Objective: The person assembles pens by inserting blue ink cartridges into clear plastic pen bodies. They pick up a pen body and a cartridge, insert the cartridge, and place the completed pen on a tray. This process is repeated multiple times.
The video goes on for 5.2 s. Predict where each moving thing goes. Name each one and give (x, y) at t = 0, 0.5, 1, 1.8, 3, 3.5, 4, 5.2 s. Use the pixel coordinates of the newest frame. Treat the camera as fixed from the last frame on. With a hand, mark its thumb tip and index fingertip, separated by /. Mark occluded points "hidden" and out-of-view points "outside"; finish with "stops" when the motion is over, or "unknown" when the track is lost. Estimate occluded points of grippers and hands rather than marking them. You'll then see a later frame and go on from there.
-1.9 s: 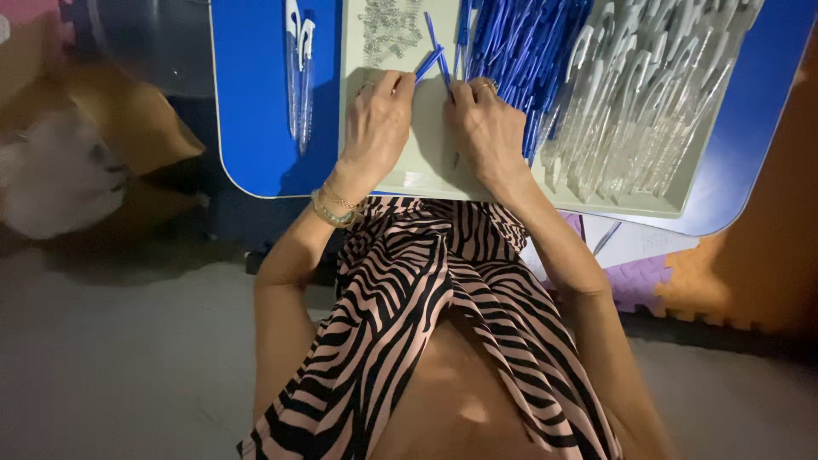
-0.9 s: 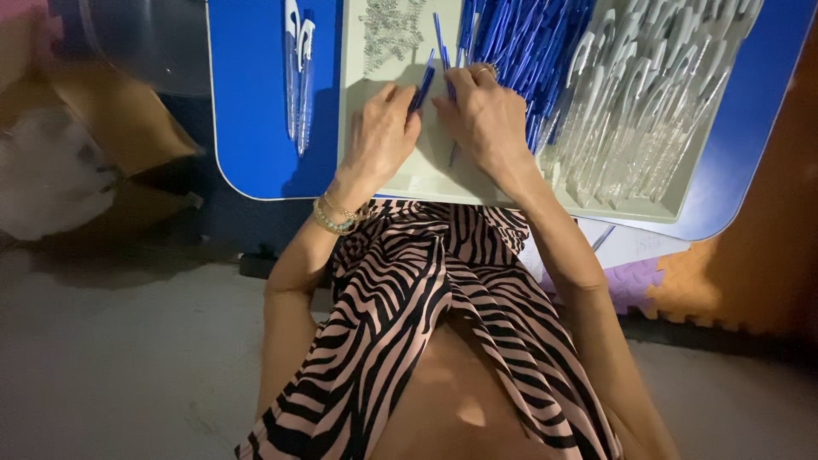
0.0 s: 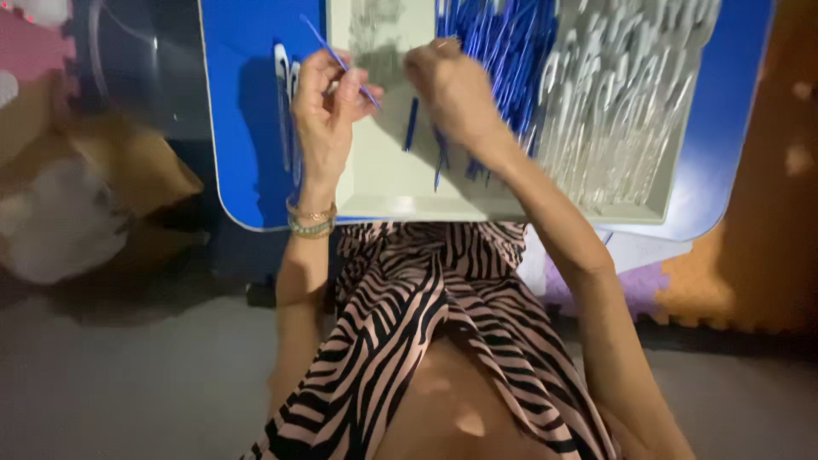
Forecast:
blue ink cartridge: (341, 61) (358, 71) (346, 70) (362, 76) (341, 70) (351, 76) (365, 81) (418, 79)
small metal spring: hidden hidden hidden (395, 81) (370, 84) (372, 86) (384, 88) (453, 128)
left hand: (353, 76)/(348, 60) (369, 84)/(367, 71) (357, 82)/(352, 68) (374, 92)/(372, 80) (359, 79)/(346, 76) (365, 84)/(353, 77) (381, 92)/(369, 84) (434, 88)/(428, 82)
right hand: (414, 63)/(420, 77) (399, 70)/(397, 61) (419, 87)/(409, 78) (403, 87)/(396, 75) (387, 93)/(391, 85) (376, 94)/(369, 89) (386, 105)/(385, 75) (451, 139)/(451, 124)

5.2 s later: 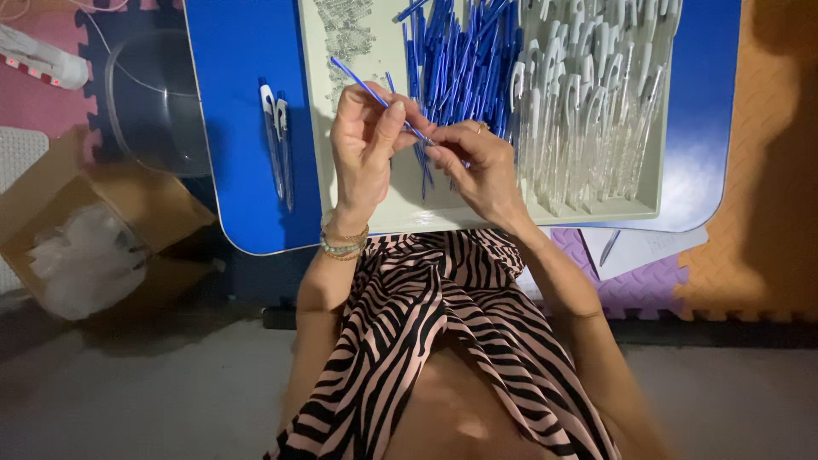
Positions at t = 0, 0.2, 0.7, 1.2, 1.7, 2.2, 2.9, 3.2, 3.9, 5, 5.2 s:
blue ink cartridge: (382, 101) (373, 91) (381, 89) (364, 92) (332, 99) (332, 105) (337, 106) (343, 105) (346, 90) (362, 86) (370, 86)
small metal spring: (429, 142) (426, 136) (424, 136) (401, 125) (377, 131) (374, 138) (377, 144) (382, 144) (393, 136) (397, 124) (404, 123)
short blue pen plunger: hidden hidden hidden hidden hidden hidden hidden (450, 99) (475, 96) (539, 124) hidden
left hand: (398, 108)/(393, 102) (391, 99)/(384, 91) (397, 98)/(391, 91) (383, 102)/(382, 92) (360, 111)/(355, 106) (356, 117)/(351, 114) (360, 119)/(357, 118) (367, 120)/(363, 117) (372, 108)/(369, 102) (374, 93)/(370, 82) (385, 96)/(381, 86)
right hand: (428, 153)/(428, 138) (429, 147)/(429, 137) (425, 146)/(428, 138) (429, 116)/(435, 109) (420, 138)/(431, 126) (427, 74)/(426, 78) (446, 93)/(442, 68) (450, 103)/(454, 90) (472, 104)/(478, 98) (567, 98)/(560, 101) (593, 120)/(580, 89)

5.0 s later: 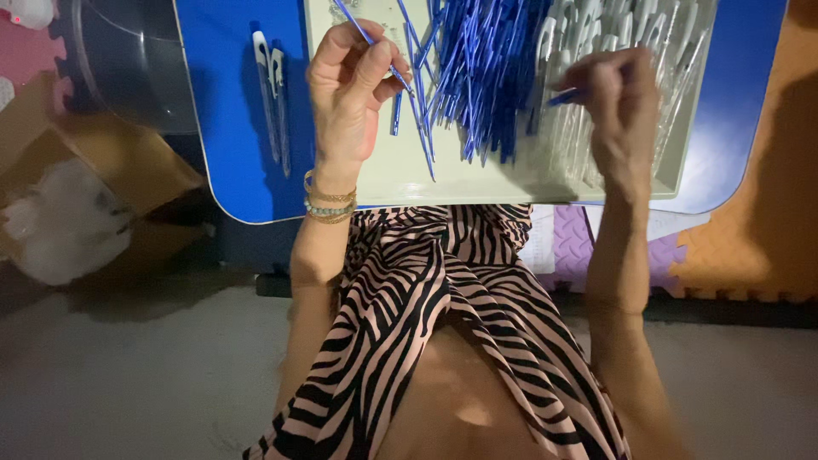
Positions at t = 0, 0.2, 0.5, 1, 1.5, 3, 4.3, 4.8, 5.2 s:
blue ink cartridge: (372, 42) (381, 43) (387, 44) (410, 42) (425, 46) hidden hidden hidden hidden
small metal spring: (410, 89) (418, 88) (421, 90) (437, 87) (454, 91) hidden hidden hidden hidden
short blue pen plunger: (566, 96) hidden hidden hidden hidden (560, 48) (502, 75) (525, 68) (512, 92)
clear pen body with white clip: hidden hidden hidden (555, 131) (492, 141) (457, 119) (447, 127) (459, 116) (457, 126)
left hand: (386, 51)/(381, 38) (398, 55)/(395, 43) (404, 60)/(401, 50) (422, 54)/(421, 40) (437, 54)/(436, 39) (479, 126)/(485, 79) (490, 120)/(490, 106) (477, 111)/(490, 73) (489, 127)/(501, 87)
right hand: (602, 67)/(592, 70) (622, 93)/(611, 57) (538, 96)/(573, 82) (544, 109)/(547, 102) (476, 130)/(482, 119) (567, 38)/(579, 25) (515, 80)/(505, 48) (534, 85)/(538, 56) (521, 89)/(530, 81)

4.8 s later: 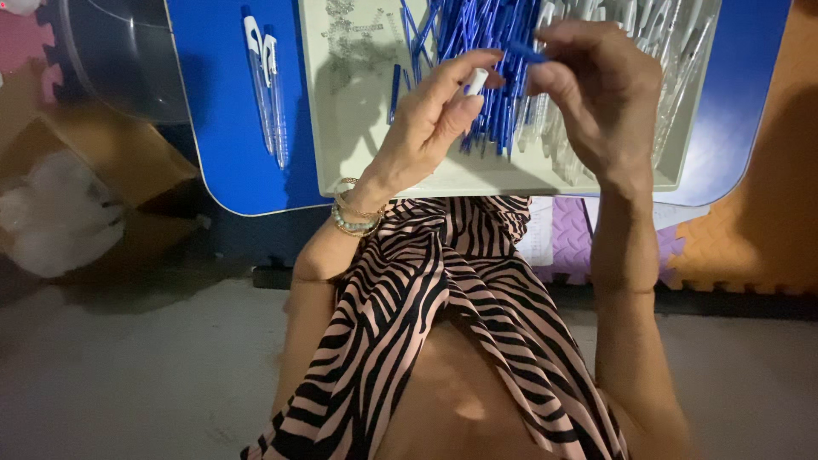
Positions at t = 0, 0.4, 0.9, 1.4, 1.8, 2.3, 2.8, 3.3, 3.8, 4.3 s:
short blue pen plunger: (527, 54) (513, 79) (530, 63) (525, 68) (521, 69) (542, 56) (510, 64) (509, 60) (506, 69) (528, 58)
clear pen body with white clip: (458, 105) (456, 115) (461, 120) (461, 121) (459, 122) (457, 118) (446, 121) stops
left hand: (476, 99)/(490, 59) (488, 116)/(501, 74) (482, 121)/(497, 74) (484, 125)/(497, 76) (482, 124)/(496, 78) (470, 110)/(497, 83) (454, 109)/(484, 75) (450, 112)/(480, 79) (459, 114)/(484, 84) (453, 124)/(474, 78)
right hand: (535, 71)/(540, 41) (522, 76)/(531, 68) (540, 55)/(527, 33) (533, 52)/(536, 43) (530, 54)/(538, 37) outside/(589, 30) (540, 19)/(557, 38) (519, 50)/(522, 35) (510, 61)/(522, 41) (546, 40)/(561, 31)

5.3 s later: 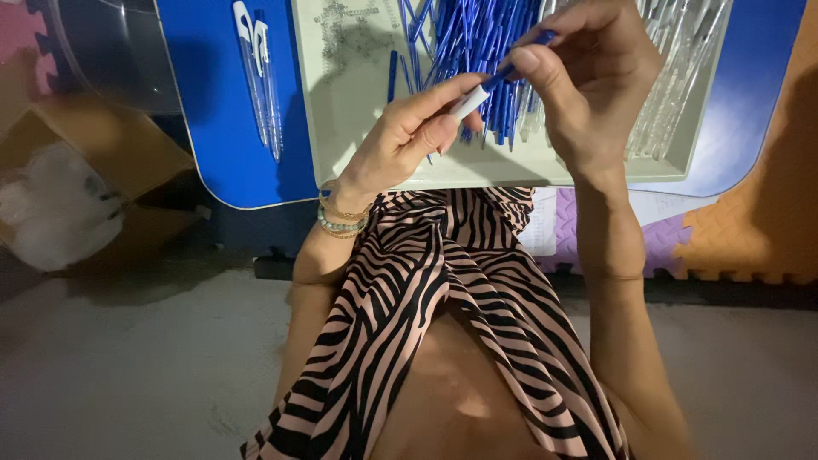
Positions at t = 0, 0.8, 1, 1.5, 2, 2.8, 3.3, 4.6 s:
short blue pen plunger: (516, 61) (487, 75) (485, 75) (497, 82) (481, 76) hidden hidden hidden
clear pen body with white clip: (445, 121) (451, 115) (450, 116) (455, 122) (442, 117) (191, 67) (230, 49) hidden
assembled clear pen with white clip: (252, 72) (252, 72) (252, 72) (252, 72) (252, 72) (252, 72) (247, 43) hidden
assembled clear pen with white clip: (268, 87) (268, 87) (268, 87) (268, 87) (268, 87) (268, 87) (261, 50) hidden
left hand: (458, 122)/(478, 76) (456, 109)/(480, 83) (458, 107)/(481, 86) (467, 116)/(490, 88) (452, 106)/(475, 84) (192, 59)/(202, 51) (281, 62)/(233, 25) (225, 88)/(224, 38)
right hand: (519, 46)/(550, 33) (494, 89)/(485, 68) (495, 77)/(485, 67) (489, 78)/(501, 81) (493, 80)/(484, 70) (432, 132)/(424, 101) (460, 131)/(431, 107) (488, 149)/(483, 121)

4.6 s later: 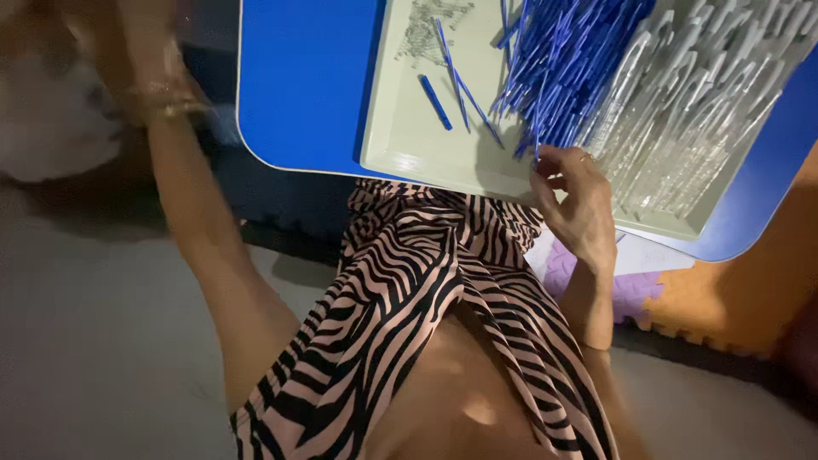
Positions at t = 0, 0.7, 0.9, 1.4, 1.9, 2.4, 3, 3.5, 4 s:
blue ink cartridge: (538, 112) (487, 142) (476, 138) (464, 133) (404, 92) (379, 79) (381, 57) (400, 66) (410, 72)
small metal spring: hidden hidden hidden hidden hidden hidden (468, 72) (465, 99) (471, 106)
left hand: (291, 55)/(304, 5) (500, 162)/(510, 149) (476, 131)/(485, 118) (467, 126)/(472, 116) (390, 83)/(399, 68) (362, 70)/(371, 46) (360, 53)/(367, 20) (378, 58)/(387, 28) (394, 64)/(406, 38)
right hand: (534, 177)/(536, 149) (497, 180)/(497, 171) (545, 157)/(561, 143) (560, 134)/(587, 117) (519, 40)/(522, 36) (456, 28)/(467, 22) (482, 75)/(479, 74) (476, 104)/(477, 99) (475, 111)/(478, 104)

